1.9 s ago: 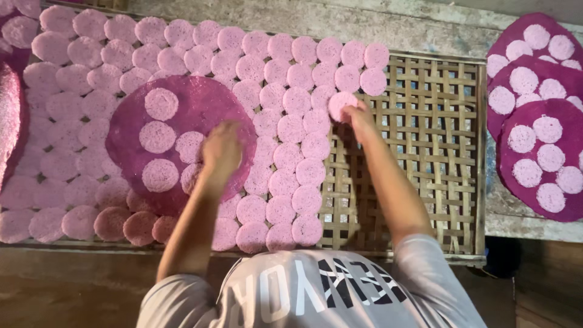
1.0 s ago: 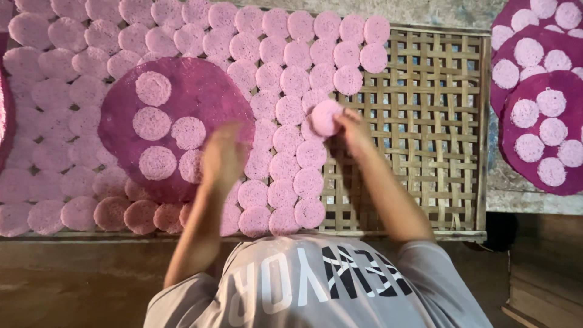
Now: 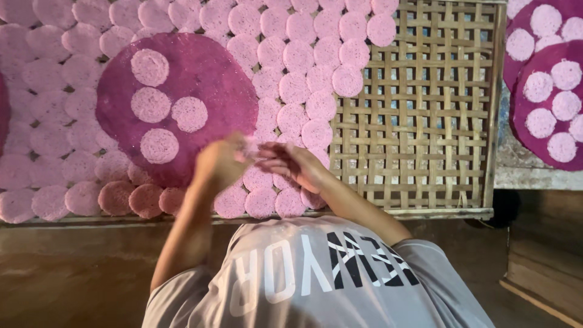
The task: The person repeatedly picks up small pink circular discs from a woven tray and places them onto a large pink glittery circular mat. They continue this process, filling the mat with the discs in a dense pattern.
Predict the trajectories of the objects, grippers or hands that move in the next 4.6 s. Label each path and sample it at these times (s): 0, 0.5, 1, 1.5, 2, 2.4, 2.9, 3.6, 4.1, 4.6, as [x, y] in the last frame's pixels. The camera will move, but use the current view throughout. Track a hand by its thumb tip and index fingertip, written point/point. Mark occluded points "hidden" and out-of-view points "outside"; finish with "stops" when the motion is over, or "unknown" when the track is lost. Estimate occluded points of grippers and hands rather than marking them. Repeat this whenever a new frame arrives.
round magenta mesh mat: [178, 108] [178, 108] [178, 108] [178, 108] [178, 108] [178, 108] [178, 108] [178, 108] [178, 108] [228, 111]
small pink disc: [248, 148] [348, 112] stops
small pink disc: [189, 114] [197, 115] [208, 128] [339, 137] [341, 135] [347, 127] stops
small pink disc: [159, 146] [159, 146] [159, 146] [159, 142] [169, 148] [315, 162] [352, 150] [361, 147] stops
small pink disc: [150, 105] [150, 105] [150, 105] [150, 105] [150, 105] [150, 105] [159, 104] [207, 105] [370, 181] [373, 180]
left hand: [248, 153]/[241, 149] [197, 113]/[180, 98] [208, 127]/[211, 120] [189, 134]/[168, 116] [168, 152]/[162, 144] [259, 163]/[251, 141] [152, 112]/[137, 101] [211, 115]/[203, 107] [304, 142]/[302, 120] [270, 115]/[271, 104]
right hand: [288, 145]/[270, 145] [349, 111]/[353, 98] [310, 134]/[307, 127] [342, 135]/[346, 121] [339, 137]/[347, 120] [325, 158]/[322, 150] [353, 151]/[360, 138] [347, 153]/[361, 138] [375, 185]/[376, 175] [389, 181]/[408, 163]

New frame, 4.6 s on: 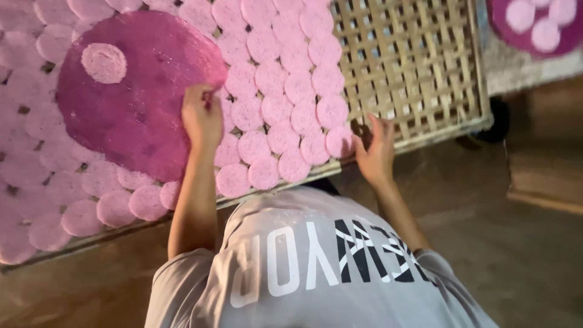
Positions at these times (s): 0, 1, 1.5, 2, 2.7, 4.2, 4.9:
round magenta mesh mat: [143, 94] [319, 123] [323, 130] [299, 147] [104, 211] outside hidden
stack of magenta mesh mats: outside outside outside outside outside [27, 149] [13, 158]
small pink disc: [104, 63] [310, 46] [341, 17] hidden hidden hidden hidden
left hand: [217, 96]/[215, 84] [369, 159]/[365, 151] [266, 112]/[248, 94] [239, 110]/[234, 101] [9, 210]/[3, 200] outside outside
right hand: [355, 138]/[370, 115] [325, 38]/[321, 35] [341, 18]/[345, 1] [346, 38]/[356, 16] [133, 135]/[110, 92] [72, 98]/[84, 73] [108, 162]/[89, 161]

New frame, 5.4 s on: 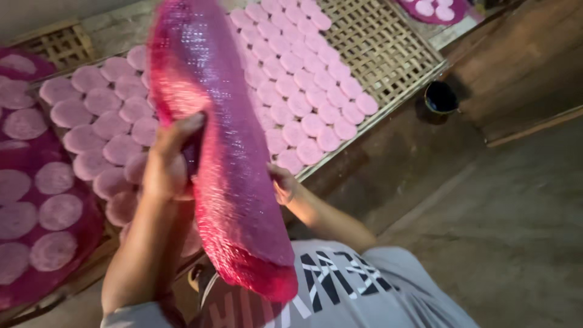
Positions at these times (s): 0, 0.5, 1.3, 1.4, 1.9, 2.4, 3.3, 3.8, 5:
stack of magenta mesh mats: [223, 150] [352, 132] [400, 11] outside outside stops
magenta mesh mat with red edge: hidden hidden hidden hidden hidden [9, 122] [17, 149] outside outside
small pink disc: hidden hidden hidden hidden hidden hidden [17, 119] outside outside
small pink disc: hidden hidden hidden hidden hidden hidden [55, 119] [7, 119] outside
small pink disc: hidden hidden hidden hidden hidden hidden [65, 147] [17, 152] outside
small pink disc: hidden hidden hidden hidden hidden hidden [88, 122] [49, 122] outside
small pink disc: hidden hidden hidden hidden hidden hidden [28, 177] outside outside
small pink disc: hidden hidden hidden hidden hidden hidden [97, 147] [52, 155] outside
small pink disc: hidden hidden hidden hidden hidden hidden [63, 176] [8, 188] outside
left hand: [187, 126]/[204, 129] [269, 99]/[279, 96] [144, 146]/[151, 140] [137, 151]/[143, 145] [106, 191]/[106, 184] [23, 214]/[22, 206] outside outside outside
right hand: [262, 168]/[243, 170] [394, 129]/[380, 117] outside outside [365, 51]/[374, 48] [192, 83]/[194, 74] [68, 105]/[72, 99] [4, 94]/[8, 89] outside

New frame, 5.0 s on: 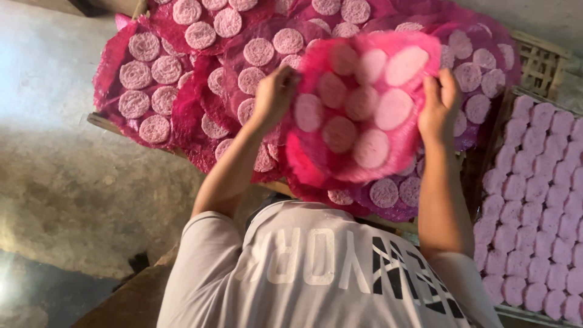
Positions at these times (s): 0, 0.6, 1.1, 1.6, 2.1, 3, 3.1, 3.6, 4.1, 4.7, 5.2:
magenta mesh mat with red edge: [363, 108] [317, 84] [310, 92] [401, 137] outside outside outside outside outside outside outside
small pink disc: [343, 58] [302, 42] [307, 46] [441, 85] outside outside outside outside outside outside outside
small pink disc: [332, 90] [295, 71] [294, 73] [417, 110] outside outside outside outside outside outside outside
small pink disc: [371, 67] [333, 48] [335, 60] [469, 111] outside outside outside outside outside outside outside
small pink disc: [308, 112] [274, 97] [267, 94] [368, 118] outside outside outside outside outside outside outside
small pink disc: [362, 103] [325, 81] [319, 91] [422, 139] outside outside outside outside outside outside outside
small pink disc: [406, 66] [364, 56] [359, 79] [479, 133] outside outside outside outside outside outside outside
small pink disc: [339, 134] [308, 109] [294, 115] [384, 159] [568, 249] outside outside outside outside outside outside
small pink disc: [394, 108] [354, 90] [345, 110] [445, 166] outside outside outside outside outside outside outside
small pink disc: [371, 149] [338, 121] [320, 134] [406, 192] [567, 291] outside outside outside outside outside outside
left hand: [295, 81]/[295, 76] [254, 76]/[252, 76] [254, 71]/[250, 72] [369, 83]/[370, 83] outside outside outside outside outside outside outside
right hand: [428, 78]/[430, 83] [379, 78]/[381, 82] [365, 102]/[371, 100] [498, 166]/[501, 159] outside outside outside outside outside outside outside

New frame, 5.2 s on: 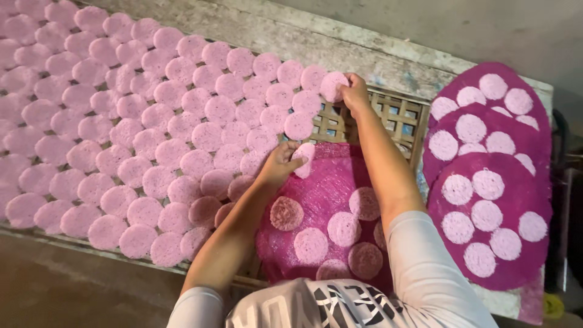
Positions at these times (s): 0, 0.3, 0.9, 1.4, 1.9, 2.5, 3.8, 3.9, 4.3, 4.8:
small pink disc: [303, 159] [301, 138] [357, 90] [352, 82] stops
small pink disc: [365, 203] [365, 203] [365, 203] [365, 203] [378, 147] [384, 84] [375, 91] stops
small pink disc: [286, 213] [286, 213] [286, 213] [294, 201] [284, 205] [334, 106] [400, 96] stops
small pink disc: [343, 229] [343, 229] [343, 229] [343, 229] [343, 229] [343, 229] [361, 198] [350, 169] [331, 116] [324, 106]
left hand: [305, 159]/[303, 148] [302, 141]/[297, 132] [317, 170]/[317, 159] [294, 197]/[296, 185] [293, 196]/[293, 192] [338, 103]/[338, 99] [357, 191]/[362, 185] [350, 166]/[353, 157] [316, 147]/[315, 136] [315, 189]/[318, 178]
right hand: [337, 85]/[339, 77] [331, 92]/[336, 83] [359, 94]/[359, 87] [358, 142]/[361, 130] [389, 140]/[382, 138] [389, 85]/[395, 78] [388, 123]/[386, 122] [378, 137]/[373, 139] [337, 116]/[334, 112] [332, 127]/[337, 111]

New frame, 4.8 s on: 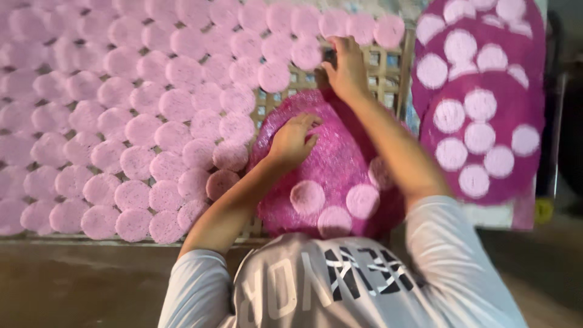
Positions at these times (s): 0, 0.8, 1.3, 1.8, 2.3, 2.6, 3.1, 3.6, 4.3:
small pink disc: [381, 173] [384, 99] [335, 52] [341, 49] stops
small pink disc: [307, 197] [300, 176] [297, 118] [355, 70] [367, 62] [365, 49] stops
small pink disc: [363, 201] [363, 201] [363, 201] [363, 201] [363, 201] [363, 201] [390, 132] [388, 56] [385, 49]
small pink disc: [334, 222] [334, 222] [334, 222] [334, 222] [334, 222] [334, 222] [338, 212] [340, 194] [329, 119]
left hand: [314, 138]/[317, 126] [303, 174]/[306, 170] [301, 114]/[299, 105] [346, 103]/[345, 89] [340, 116]/[343, 105] [350, 169]/[358, 157] [347, 211]/[351, 200] [346, 188]/[347, 180] [330, 141]/[320, 123]
right hand: [325, 69]/[330, 49] [399, 85]/[393, 83] [339, 52]/[347, 35] [360, 68]/[357, 65] [372, 64]/[389, 49] [374, 164]/[371, 151] [408, 124]/[400, 125] [393, 56]/[400, 46] [332, 113]/[326, 107]

